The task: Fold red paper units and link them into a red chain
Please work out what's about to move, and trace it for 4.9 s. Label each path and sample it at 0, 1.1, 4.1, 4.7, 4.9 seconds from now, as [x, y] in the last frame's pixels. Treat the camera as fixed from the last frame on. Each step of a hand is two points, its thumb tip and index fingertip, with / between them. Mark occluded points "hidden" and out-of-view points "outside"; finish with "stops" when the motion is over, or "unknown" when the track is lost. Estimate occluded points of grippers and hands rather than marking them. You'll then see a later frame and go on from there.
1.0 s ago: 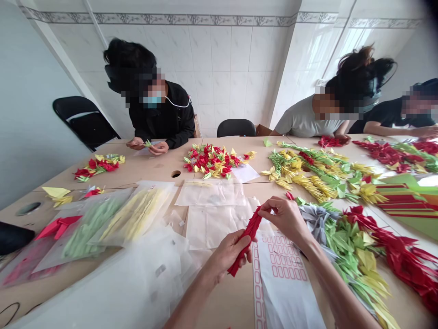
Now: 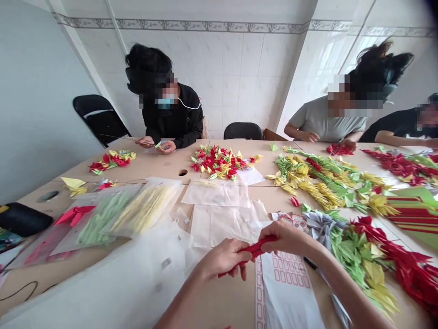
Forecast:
compact stack of folded red paper units: [250, 253] [291, 249] [223, 238] [221, 237] [219, 236]
translucent plastic bag: [224, 225] [238, 231] [235, 247] [233, 246] [231, 246]
left hand: [251, 256]/[255, 265] [247, 241]/[243, 245] [242, 273]/[245, 242] [244, 272]/[248, 242] [243, 272]/[249, 243]
right hand: [265, 247]/[262, 252] [306, 245]/[303, 249] unknown

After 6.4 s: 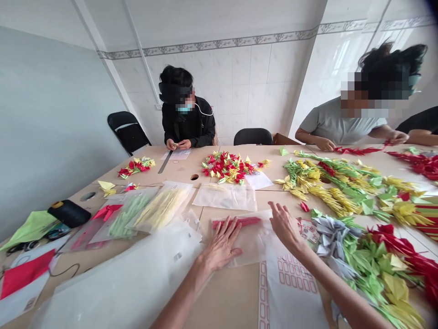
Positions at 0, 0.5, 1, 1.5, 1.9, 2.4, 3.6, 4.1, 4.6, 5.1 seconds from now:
loose chain of red paper units: hidden hidden outside outside outside hidden [249, 267] [253, 261] [256, 262] [255, 267]
left hand: [242, 250]/[242, 224] [241, 251]/[243, 226] [239, 252]/[245, 237] [241, 255]/[241, 233] outside/[253, 301] unknown
right hand: [271, 218]/[265, 209] [257, 228]/[248, 225] [258, 228]/[250, 224] [258, 228]/[251, 226] [270, 263]/[265, 262] outside [273, 260]/[269, 252] [257, 265]/[256, 263] [259, 278]/[250, 274] [275, 264]/[265, 258]

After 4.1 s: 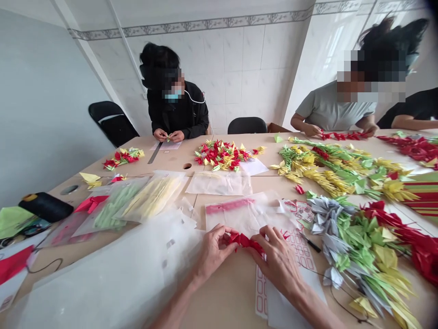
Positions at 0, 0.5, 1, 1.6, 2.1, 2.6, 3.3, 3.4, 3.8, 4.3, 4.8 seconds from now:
left hand: [238, 242]/[239, 236] [231, 237]/[231, 237] [226, 230]/[226, 231] [221, 227]/[226, 233] [225, 226]/[222, 222] [227, 231]/[222, 222] [229, 233]/[229, 227] [229, 232]/[228, 227] [225, 230]/[227, 226] [227, 232]/[229, 228] [226, 229]/[229, 230]
right hand: [253, 246]/[252, 245] [255, 257]/[246, 254] [272, 244]/[262, 239] [275, 239]/[268, 235] [272, 248]/[261, 233] [291, 239]/[293, 243] [291, 233]/[289, 237] [288, 227]/[288, 233] [278, 223]/[276, 226] [267, 215]/[265, 219] [278, 212]/[274, 215]

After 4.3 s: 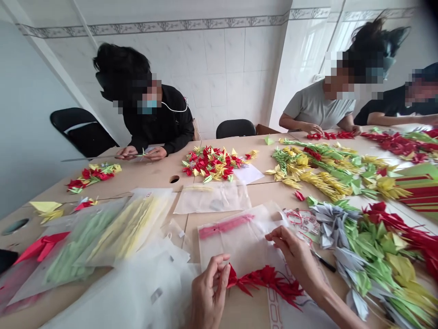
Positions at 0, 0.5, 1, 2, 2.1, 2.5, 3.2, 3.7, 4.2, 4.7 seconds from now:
loose chain of red paper units: [261, 278] [262, 276] [273, 277] [257, 249] [259, 247] [258, 249] [259, 256] [251, 267] [267, 247] [249, 237]
left hand: [230, 267]/[230, 259] [228, 263]/[231, 261] [249, 238]/[250, 240] [249, 237]/[263, 221] [249, 238]/[263, 217] [253, 244]/[264, 221] [266, 269]/[266, 228] [252, 272]/[255, 259] [268, 253]/[266, 238] [241, 217]/[247, 224]
right hand: [274, 235]/[271, 240] [286, 232]/[282, 235] [289, 239]/[281, 239] [266, 242]/[262, 247] [271, 244]/[266, 247] [273, 242]/[264, 242] [263, 240]/[265, 251] [257, 276]/[248, 244] [276, 245]/[273, 229] [272, 241]/[255, 234]

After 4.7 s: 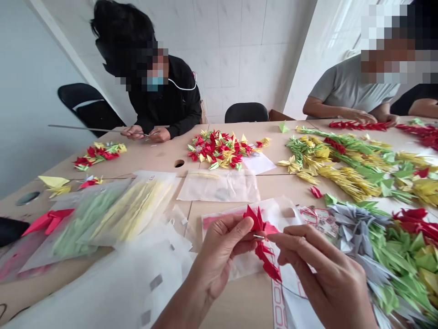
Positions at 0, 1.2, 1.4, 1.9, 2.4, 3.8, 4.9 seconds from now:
loose chain of red paper units: [262, 241] [263, 243] [268, 244] [274, 249] [272, 249] [268, 251] [263, 247]
left hand: [254, 217]/[259, 225] [256, 220]/[268, 233] [272, 238]/[272, 237] [277, 253]/[277, 234] [277, 259]/[275, 237] [275, 257]/[272, 234] [269, 254]/[266, 232]
right hand: [290, 250]/[270, 239] [281, 252]/[270, 243] [279, 246]/[273, 250] [285, 246]/[277, 251] [284, 248]/[278, 253] [288, 249]/[279, 250] [280, 240]/[273, 246]

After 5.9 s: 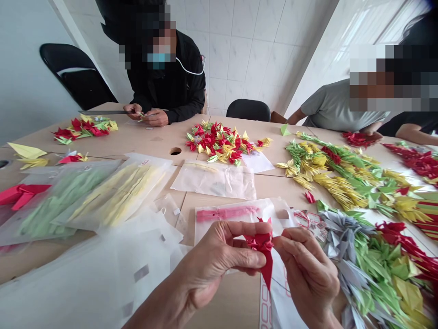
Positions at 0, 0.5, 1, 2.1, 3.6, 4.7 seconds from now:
left hand: [274, 261]/[270, 233] [273, 263]/[271, 233] [274, 270]/[273, 236] [270, 268]/[273, 238] [278, 264]/[276, 238] [278, 269]/[274, 241]
right hand: [282, 245]/[272, 247] [280, 244]/[271, 248] [279, 248]/[270, 249] [271, 246]/[267, 249] [272, 246]/[266, 249] [269, 250]/[267, 243]

